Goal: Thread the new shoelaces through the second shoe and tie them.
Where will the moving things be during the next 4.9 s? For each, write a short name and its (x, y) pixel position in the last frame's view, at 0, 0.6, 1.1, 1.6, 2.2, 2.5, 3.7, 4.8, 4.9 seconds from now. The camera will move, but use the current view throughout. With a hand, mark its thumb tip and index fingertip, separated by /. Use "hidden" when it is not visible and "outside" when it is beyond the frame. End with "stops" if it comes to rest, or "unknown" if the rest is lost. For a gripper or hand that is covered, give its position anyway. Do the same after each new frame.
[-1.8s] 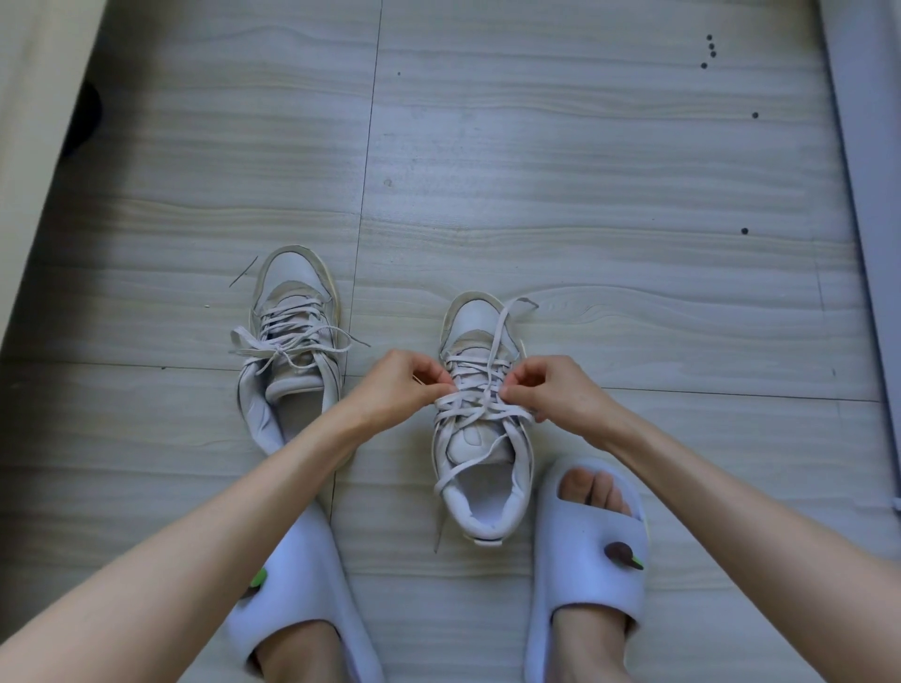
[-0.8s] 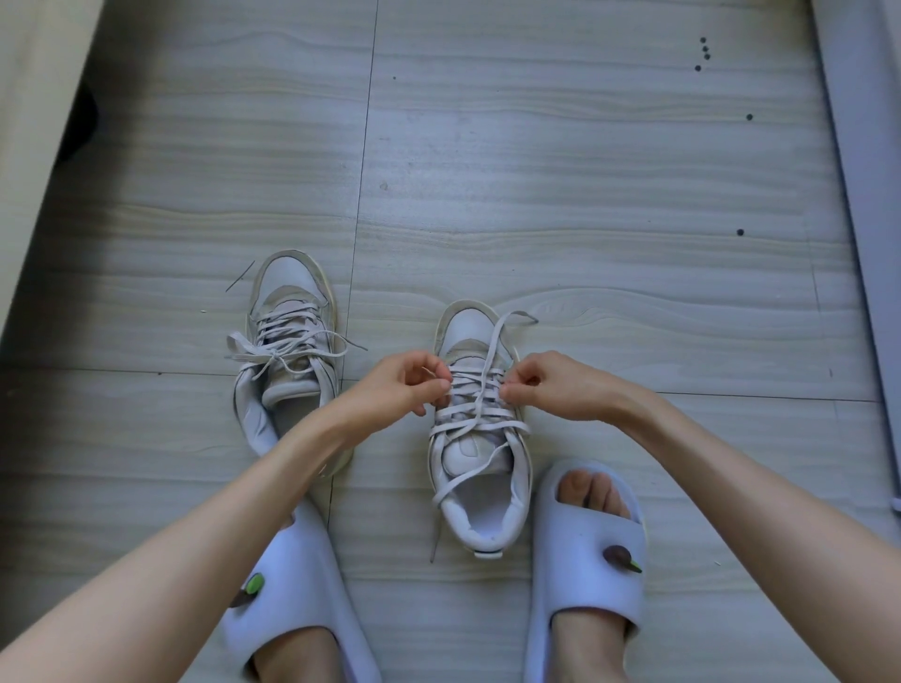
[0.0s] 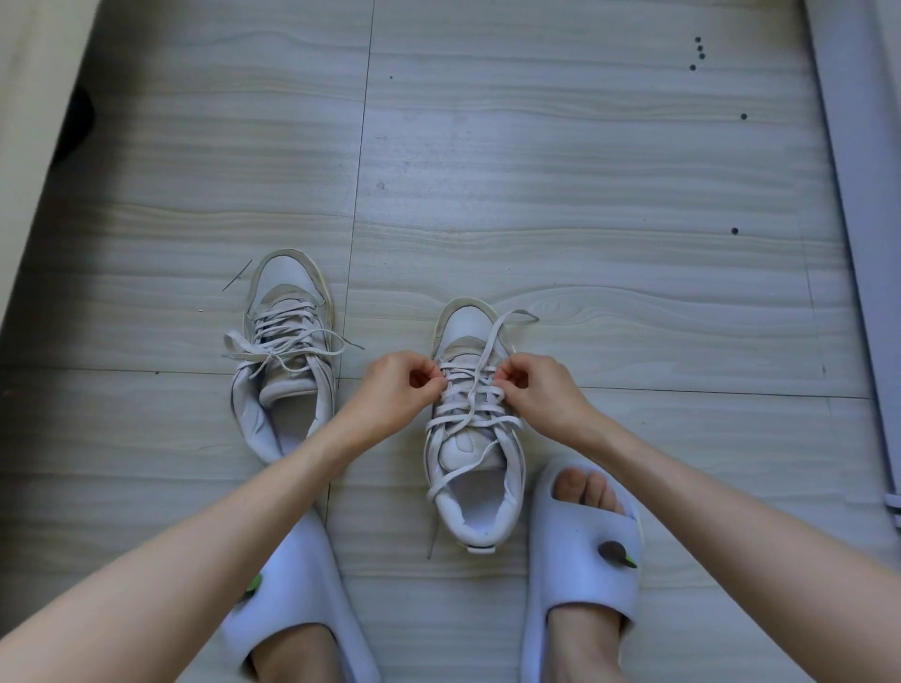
left hand: (442, 378)/(443, 388) (443, 372)/(445, 373) (440, 372)/(440, 378) (452, 359)/(444, 365) (450, 369)/(441, 355) (447, 354)/(452, 357) (444, 357)/(446, 371) (440, 379)/(441, 390) (442, 377)/(441, 379)
right hand: (495, 379)/(494, 387) (501, 382)/(496, 386) (493, 378)/(490, 379) (496, 383)/(492, 384) (483, 380)/(492, 391) (502, 367)/(487, 362) (497, 370)/(498, 367) (490, 374)/(499, 393) (493, 369)/(501, 385)

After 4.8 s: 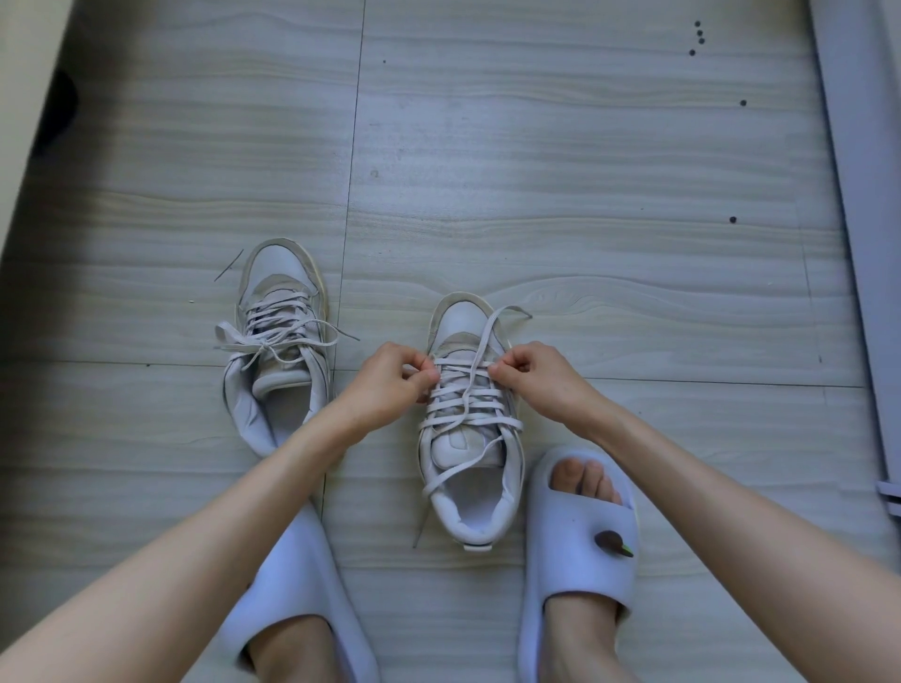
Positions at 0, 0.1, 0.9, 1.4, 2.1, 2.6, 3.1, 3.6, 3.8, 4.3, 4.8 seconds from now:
white and grey laced sneaker: (469, 421) (469, 422) (469, 421) (471, 422) (470, 422) (471, 421) (472, 421) (469, 419) (463, 406) (464, 392) (464, 392)
left hand: (436, 370)/(437, 381) (437, 368)/(436, 370) (438, 390)/(438, 396) (462, 406)/(456, 404) (453, 414)/(449, 411) (427, 423)/(419, 430) (463, 432)/(455, 420) (452, 400)/(445, 409) (447, 364)/(454, 356) (433, 191)/(443, 169) (413, 283)/(439, 252)
right hand: (486, 365)/(495, 383) (489, 359)/(498, 376) (492, 395)/(498, 398) (477, 404)/(483, 401) (481, 421)/(488, 414) (517, 411)/(521, 413) (490, 439)/(486, 430) (493, 408)/(496, 412) (500, 372)/(496, 377) (481, 321)/(462, 328) (432, 319)/(474, 349)

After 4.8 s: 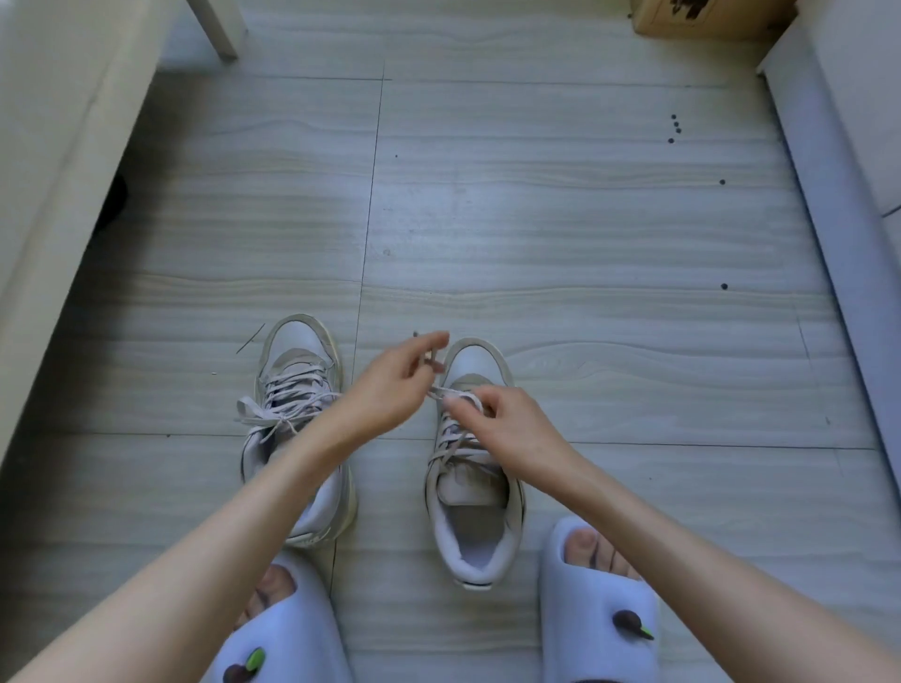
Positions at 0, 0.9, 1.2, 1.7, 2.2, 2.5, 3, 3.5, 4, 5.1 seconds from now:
left hand: (423, 358)/(447, 328) (442, 438)/(464, 365) (459, 392)/(455, 339) (349, 384)/(354, 365) (355, 393)/(358, 366) (436, 437)/(429, 439) (439, 434)/(468, 428) (439, 432)/(463, 417) (469, 427)/(475, 412) (419, 430)/(424, 433)
right hand: (441, 394)/(482, 423) (486, 413)/(484, 407) (488, 403)/(477, 404) (567, 411)/(566, 411) (576, 424)/(583, 427) (504, 456)/(506, 444) (523, 430)/(514, 427) (524, 416)/(526, 413) (465, 433)/(468, 434) (535, 445)/(539, 454)

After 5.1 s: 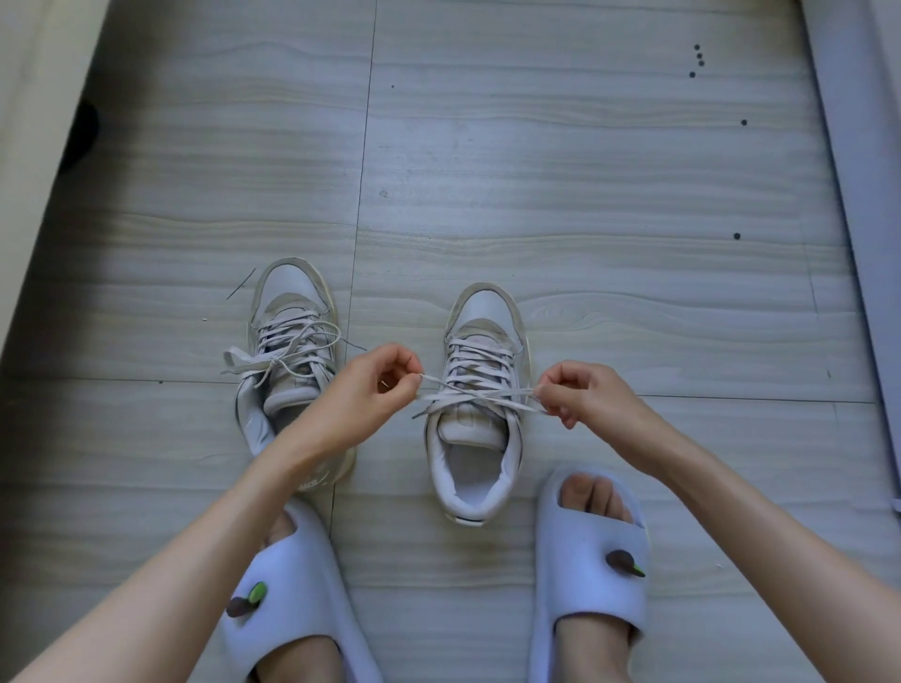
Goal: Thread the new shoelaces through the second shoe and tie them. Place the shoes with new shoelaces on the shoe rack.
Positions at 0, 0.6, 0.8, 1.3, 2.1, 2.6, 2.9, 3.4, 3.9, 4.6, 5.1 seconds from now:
left hand: (418, 376)/(423, 378) (384, 376)/(397, 365) (303, 391)/(313, 361) (256, 385)/(255, 384) unknown
right hand: (535, 392)/(540, 400) (546, 388)/(549, 378) (519, 422)/(534, 427) (505, 408)/(527, 424) unknown

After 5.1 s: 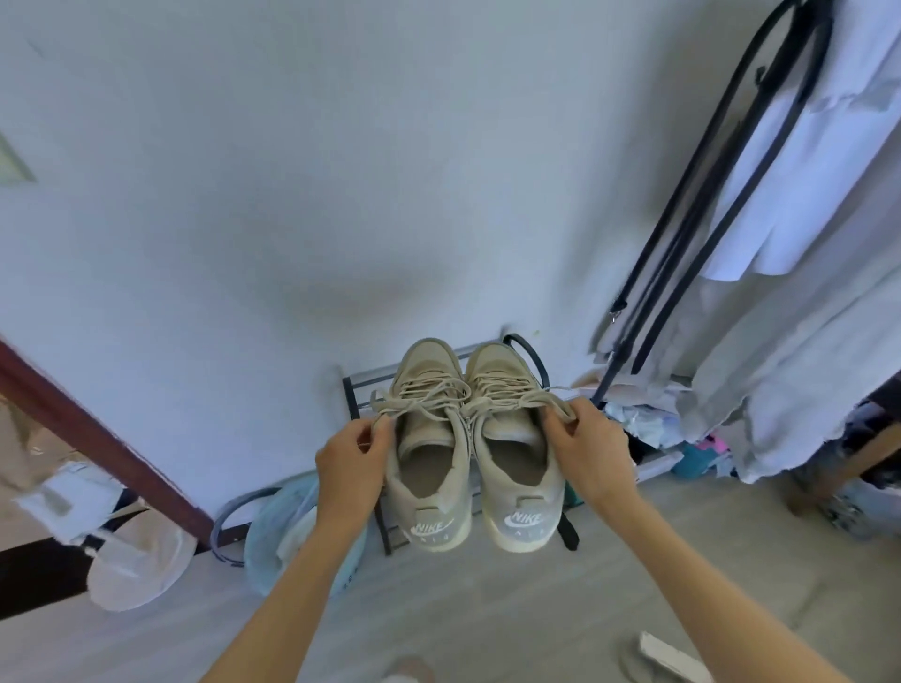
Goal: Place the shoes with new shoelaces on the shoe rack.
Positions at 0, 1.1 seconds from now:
white and grey laced sneaker: (511, 444) (446, 372)
white and grey laced sneaker: (429, 442) (402, 386)
left hand: (387, 411)/(392, 430) (377, 378)/(381, 387)
right hand: (548, 405)/(563, 427) (466, 359)/(469, 366)

